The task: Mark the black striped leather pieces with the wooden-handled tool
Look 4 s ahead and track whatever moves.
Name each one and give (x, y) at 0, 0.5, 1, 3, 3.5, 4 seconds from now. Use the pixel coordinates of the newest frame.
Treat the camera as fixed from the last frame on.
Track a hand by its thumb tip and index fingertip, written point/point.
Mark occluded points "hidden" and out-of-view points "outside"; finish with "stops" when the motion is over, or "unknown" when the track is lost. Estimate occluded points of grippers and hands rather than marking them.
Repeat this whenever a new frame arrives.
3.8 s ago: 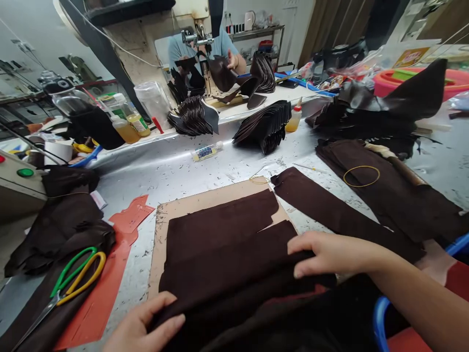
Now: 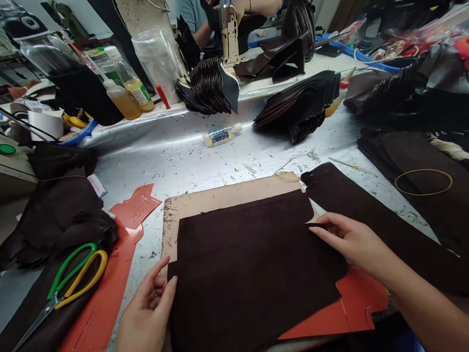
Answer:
dark brown leather panel: (251, 284) (260, 307) (275, 341) hidden outside outside
dark brown leather panel: hidden hidden hidden hidden (287, 332) (258, 291)

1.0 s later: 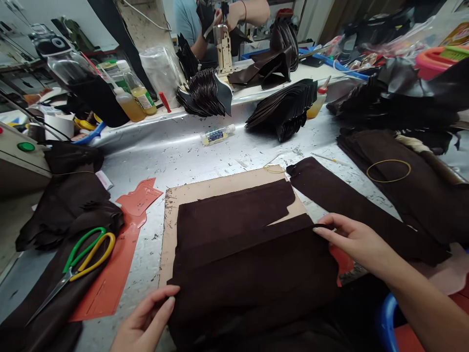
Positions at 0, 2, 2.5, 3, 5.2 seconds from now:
dark brown leather panel: (253, 286) hidden (101, 313) (101, 313) (168, 208)
dark brown leather panel: hidden hidden (272, 305) (248, 270) (243, 248)
right hand: (314, 227)/(316, 230) (316, 280)/(315, 280) (311, 246)/(319, 249) (306, 226)/(303, 224) (231, 168)/(230, 163)

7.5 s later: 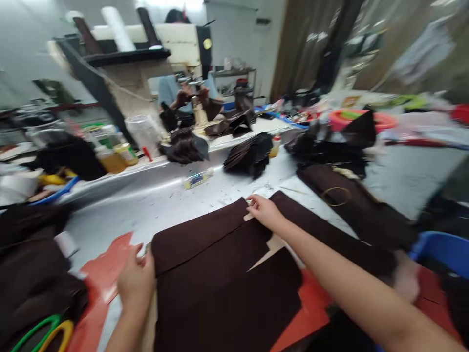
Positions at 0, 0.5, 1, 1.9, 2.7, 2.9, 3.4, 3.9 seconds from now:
dark brown leather panel: (202, 236) (206, 234) (211, 232) stops
dark brown leather panel: (326, 232) (326, 232) (320, 224) outside (248, 338) (245, 338) (240, 331) (241, 330)
right hand: (249, 205)/(250, 201) (321, 214)/(324, 211) (320, 215)/(324, 214) (314, 345)/(319, 348) (297, 277)/(300, 276) (295, 269)/(300, 273) (285, 262)/(296, 267) (284, 259)/(296, 264)

